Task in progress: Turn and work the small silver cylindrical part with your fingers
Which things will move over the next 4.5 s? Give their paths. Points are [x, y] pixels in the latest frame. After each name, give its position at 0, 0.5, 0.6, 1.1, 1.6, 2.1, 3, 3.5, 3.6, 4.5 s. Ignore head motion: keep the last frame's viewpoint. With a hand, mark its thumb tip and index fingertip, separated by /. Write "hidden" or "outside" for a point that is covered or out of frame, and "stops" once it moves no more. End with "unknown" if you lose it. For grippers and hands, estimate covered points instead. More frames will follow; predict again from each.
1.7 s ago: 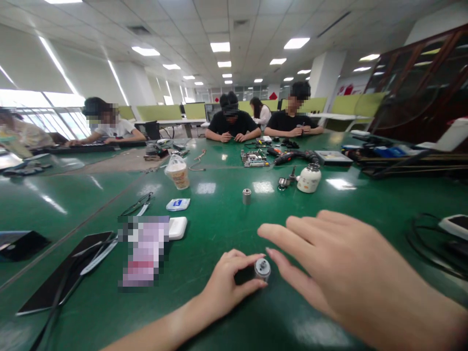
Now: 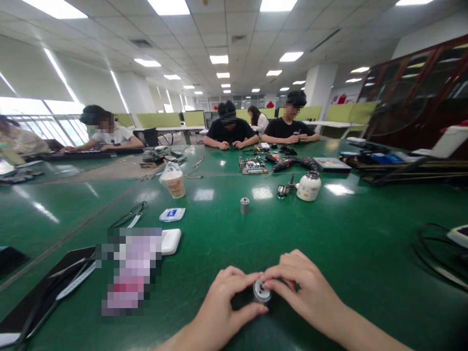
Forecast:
right hand: [265, 283]/[262, 284] [271, 271]/[279, 295] [269, 273]/[267, 281] [279, 249]/[275, 246] [265, 279]/[258, 273] [259, 287]/[256, 285] [283, 247]/[279, 243] [275, 256]/[269, 253] [268, 272]/[261, 268] [265, 291]/[254, 281]

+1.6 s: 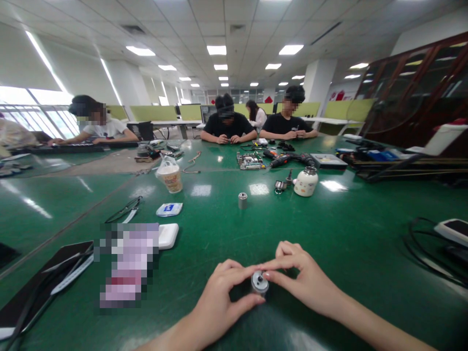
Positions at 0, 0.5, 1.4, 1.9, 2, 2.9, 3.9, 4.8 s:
right hand: [262, 271]/[255, 266] [257, 279]/[253, 277] [280, 241]/[276, 237] [272, 249]/[267, 246] [265, 264]/[259, 261] [262, 283]/[251, 273] [272, 283]/[271, 288] [279, 244]/[275, 234]

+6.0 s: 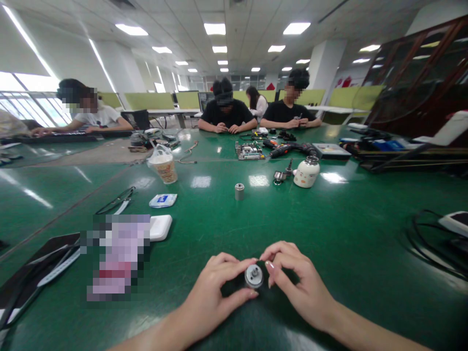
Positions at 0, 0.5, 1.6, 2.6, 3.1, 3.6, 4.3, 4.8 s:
right hand: [267, 265]/[267, 280] [260, 258]/[263, 256] [256, 271]/[255, 278] [258, 271]/[258, 272] [276, 230]/[277, 229] [259, 271]/[258, 272] [261, 270]/[260, 263] [275, 229]/[278, 229]

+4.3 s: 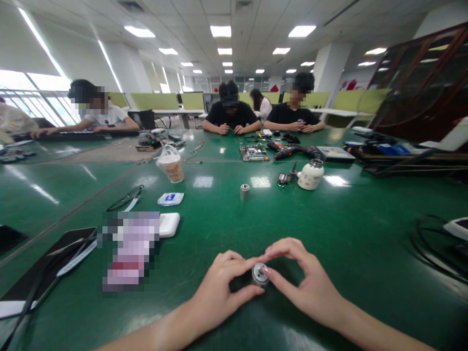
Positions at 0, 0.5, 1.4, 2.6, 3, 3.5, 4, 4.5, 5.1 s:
left hand: [262, 291]/[267, 262] [262, 292]/[266, 261] [263, 292]/[266, 262] [262, 294]/[266, 262] [261, 293]/[266, 261] [264, 292]/[269, 265] [262, 293]/[267, 264] [254, 288]/[265, 264] [261, 269]/[265, 263]
right hand: [268, 267]/[268, 260] [281, 229]/[283, 229] [267, 268]/[267, 274] [270, 254]/[275, 247] [284, 228]/[285, 228] [263, 273]/[264, 271] [270, 270]/[269, 259] [260, 292]/[256, 264] [257, 297]/[252, 273]

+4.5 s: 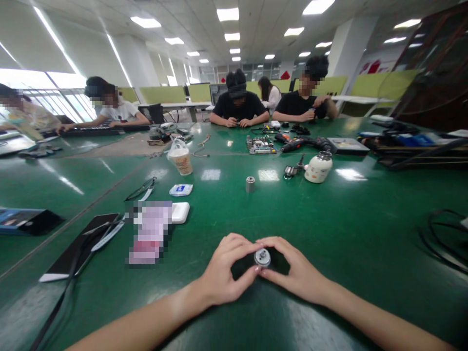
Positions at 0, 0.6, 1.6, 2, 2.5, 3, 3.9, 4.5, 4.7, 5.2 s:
left hand: [257, 267]/[267, 247] [263, 252]/[268, 246] [264, 254]/[270, 255] [261, 256]/[267, 253] [264, 256]/[261, 249] [267, 265]/[272, 255] [246, 232]/[250, 227] [263, 252]/[269, 247] [261, 252]/[269, 250] [263, 253]/[268, 252]

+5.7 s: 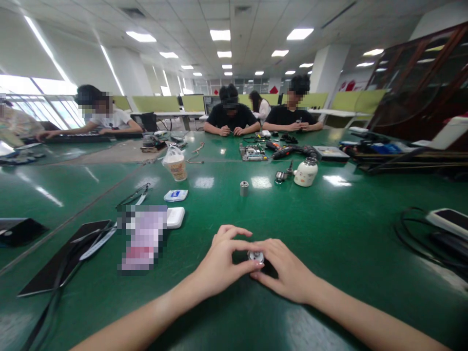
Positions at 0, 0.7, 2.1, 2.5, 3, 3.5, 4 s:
left hand: [260, 264]/[263, 251] [256, 254]/[259, 250] [255, 257]/[263, 250] [256, 255]/[257, 238] [254, 256]/[260, 242] [255, 256]/[260, 244] [254, 251]/[257, 246]

